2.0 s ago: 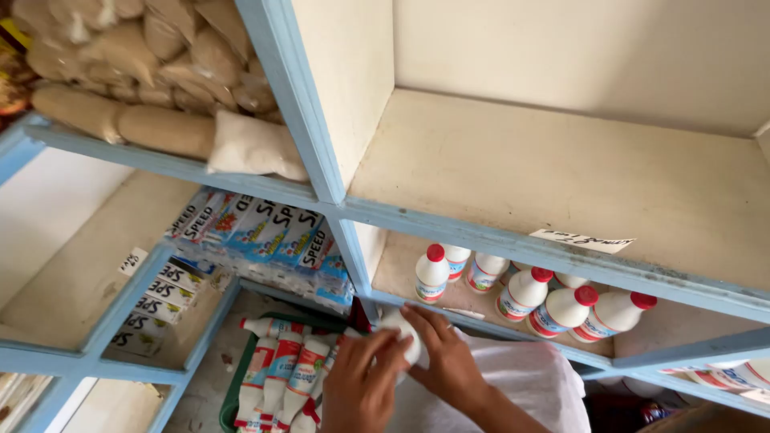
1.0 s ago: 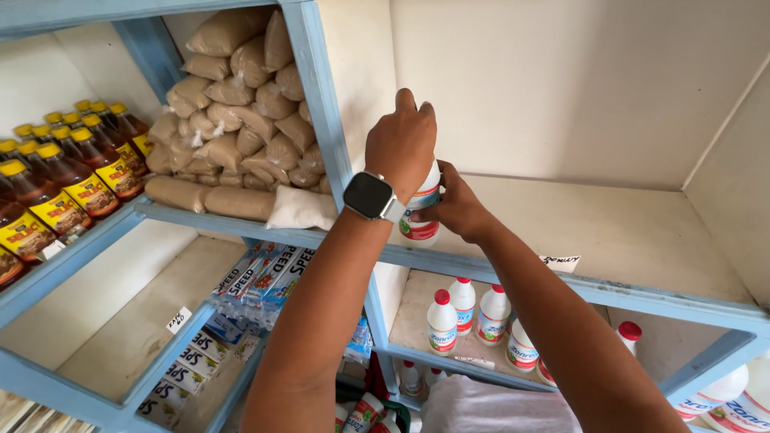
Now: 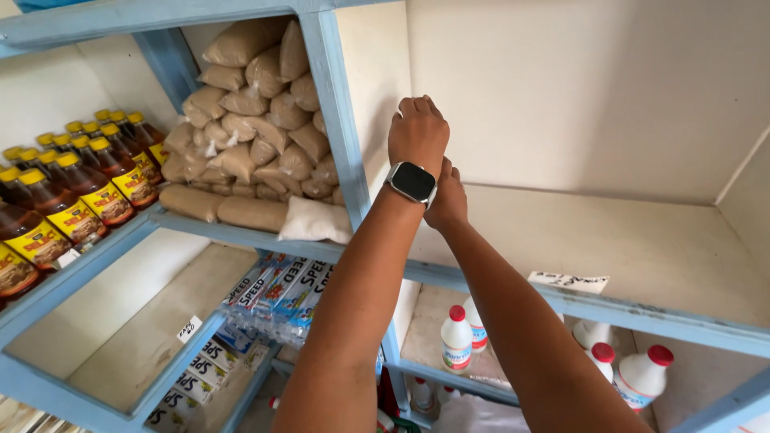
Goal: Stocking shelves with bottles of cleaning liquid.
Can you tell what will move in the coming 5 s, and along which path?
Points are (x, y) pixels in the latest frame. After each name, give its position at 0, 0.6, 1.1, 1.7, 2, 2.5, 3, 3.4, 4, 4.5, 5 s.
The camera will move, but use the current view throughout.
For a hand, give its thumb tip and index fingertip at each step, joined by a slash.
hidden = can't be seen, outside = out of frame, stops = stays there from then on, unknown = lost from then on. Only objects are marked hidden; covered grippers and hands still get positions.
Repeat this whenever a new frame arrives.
white Zonrox bleach bottle with red cap: (426, 172) (411, 129) (410, 133) (444, 159) stops
white Zonrox bleach bottle with red cap: (456, 339) (456, 339) (456, 339) (456, 339) (456, 339) (456, 339) (440, 385) (441, 320) (461, 214) (460, 197) (463, 180)
left hand: (424, 124)/(419, 104) (434, 123)/(427, 95) (436, 102)/(430, 79) (449, 108)/(447, 74) (490, 351)/(512, 335) (459, 330)/(463, 310) (445, 420)/(461, 403) (475, 430)/(503, 404) (480, 177)/(480, 146) (455, 135)/(457, 104) (459, 126)/(463, 100)
right hand: (413, 205)/(438, 159) (411, 169)/(432, 153) (416, 164)/(441, 156) (447, 195)/(455, 172) (464, 407)/(455, 379) (465, 367)/(480, 332) (436, 412)/(441, 356) (449, 347)/(453, 284) (448, 239)/(472, 195) (450, 208)/(475, 163) (451, 189)/(477, 153)

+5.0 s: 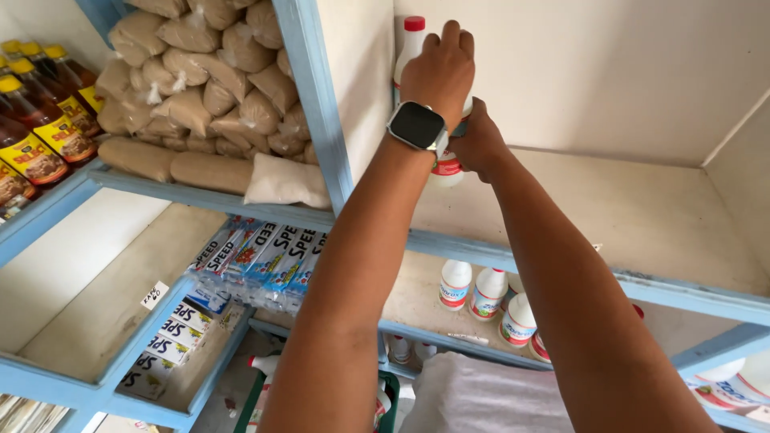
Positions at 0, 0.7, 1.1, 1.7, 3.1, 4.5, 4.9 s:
white Zonrox bleach bottle with red cap: (452, 132) (457, 115) (471, 117) (447, 72) stops
white Zonrox bleach bottle with red cap: (455, 284) (455, 284) (455, 284) (455, 284) (455, 369) (496, 151) (497, 127)
left hand: (449, 68)/(454, 36) (460, 71)/(461, 26) (455, 73)/(457, 31) (480, 96)/(488, 65) (450, 424)/(486, 393) (490, 117)/(517, 60) (496, 83)/(517, 35)
right hand: (439, 143)/(468, 101) (443, 109)/(469, 73) (457, 107)/(488, 75) (539, 263)/(527, 201) (440, 383)/(460, 326) (489, 174)/(502, 122) (492, 153)/(501, 99)

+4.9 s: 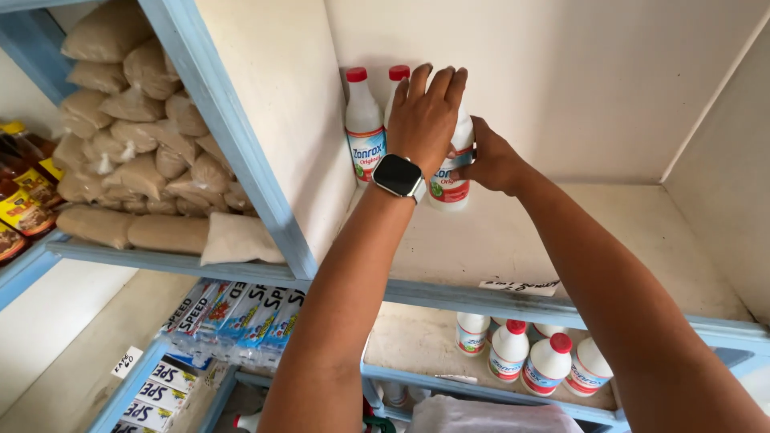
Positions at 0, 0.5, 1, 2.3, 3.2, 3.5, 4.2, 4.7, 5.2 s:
white Zonrox bleach bottle with red cap: (454, 156) (449, 156) (450, 147) (447, 122) stops
white Zonrox bleach bottle with red cap: (508, 351) (508, 351) (508, 351) (508, 351) (510, 384) outside (494, 229) (502, 205) (493, 188)
left hand: (446, 115)/(459, 68) (444, 131)/(455, 62) (444, 133)/(453, 63) (506, 412)/(509, 385) (504, 409)/(519, 392) outside (516, 235)/(535, 184) (526, 165)/(529, 114) (493, 161)/(510, 94)
right hand: (454, 182)/(458, 128) (452, 170)/(466, 130) (447, 185)/(466, 148) (637, 403)/(627, 351) (516, 422)/(532, 372) outside/(521, 397) (472, 268)/(497, 179) (496, 239)/(504, 185) (486, 207)/(499, 167)

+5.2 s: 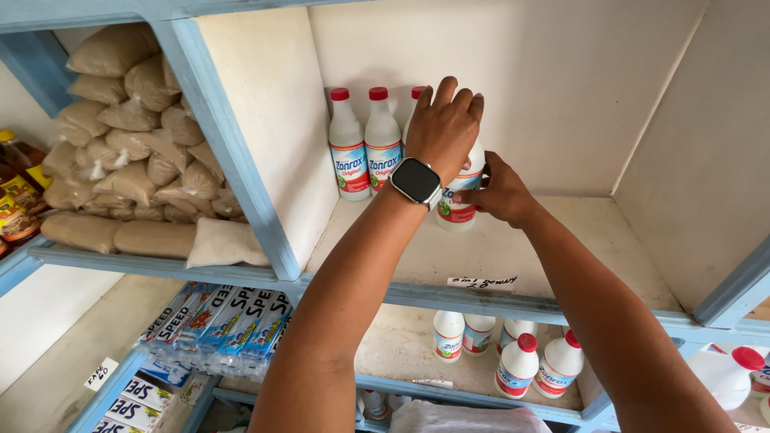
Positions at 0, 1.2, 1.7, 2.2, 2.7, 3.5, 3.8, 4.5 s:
white Zonrox bleach bottle with red cap: (461, 180) (455, 147) (455, 145) (479, 153) stops
white Zonrox bleach bottle with red cap: (448, 336) (448, 336) (448, 336) (448, 336) (455, 314) (479, 424) (585, 349) (528, 192)
left hand: (460, 156)/(472, 98) (451, 98)/(462, 73) (454, 100)/(466, 72) (490, 149)/(493, 93) (469, 333)/(462, 301) outside (546, 395)/(609, 394) (542, 158)/(548, 125)
right hand: (456, 199)/(469, 165) (454, 191)/(471, 150) (457, 190)/(473, 148) (536, 140)/(559, 99) (478, 426)/(472, 402) (471, 421)/(495, 385) (531, 335)/(592, 274) (519, 234)/(537, 189)

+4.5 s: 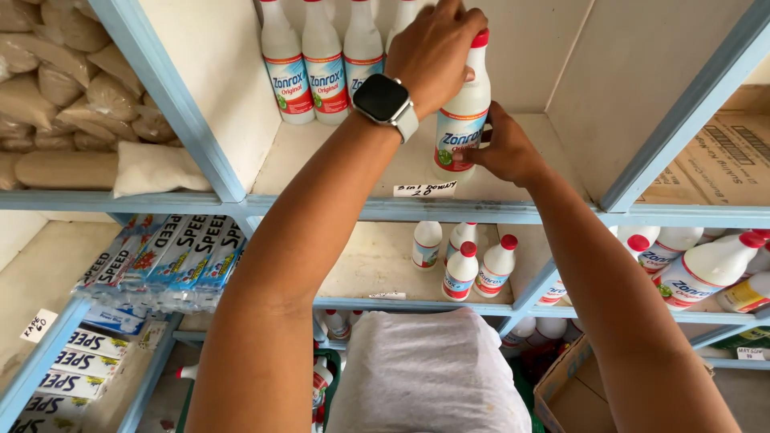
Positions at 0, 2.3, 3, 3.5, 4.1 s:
white Zonrox bleach bottle with red cap: (463, 111) hidden (442, 31) stops
white Zonrox bleach bottle with red cap: (460, 272) (460, 272) (474, 279) (508, 279) (498, 130)
right hand: (457, 156)/(472, 111) (503, 68)/(540, 40) (461, 296)/(483, 260) (490, 299)/(515, 250) (484, 167)/(511, 115)

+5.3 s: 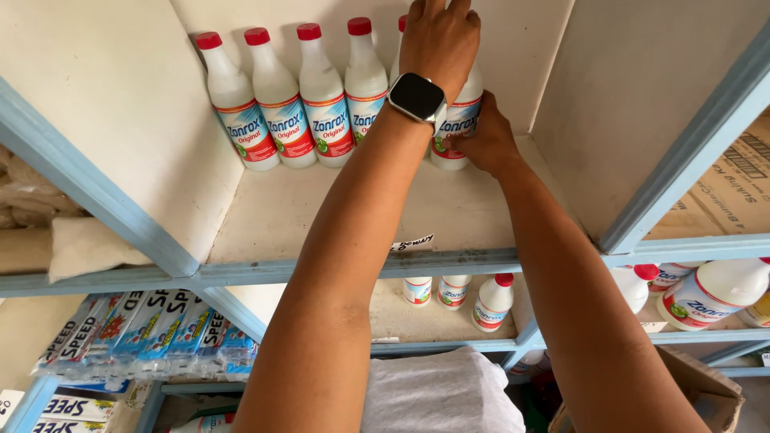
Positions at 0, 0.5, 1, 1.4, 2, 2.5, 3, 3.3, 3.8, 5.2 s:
white Zonrox bleach bottle with red cap: (457, 114) (456, 98) (459, 105) (446, 99) stops
white Zonrox bleach bottle with red cap: (417, 290) (417, 290) (417, 290) (417, 290) (416, 268) (423, 400) (506, 305) (527, 172) (517, 141) (503, 93)
left hand: (460, 36)/(461, 30) (459, 12)/(461, 5) (492, 55)/(502, 7) (488, 406)/(482, 384) (427, 262)/(419, 250) (415, 425)/(413, 394) (480, 340)/(566, 339) (527, 179)/(578, 91) (511, 128)/(554, 35) (513, 32)/(514, 24)
right hand: (445, 146)/(472, 93) (443, 127)/(469, 76) (455, 112)/(468, 71) (565, 263)/(576, 261) (457, 351)/(452, 334) (429, 424)/(424, 361) (479, 303)/(515, 239) (490, 204)/(537, 142) (486, 163)/(530, 113) (490, 92)/(526, 54)

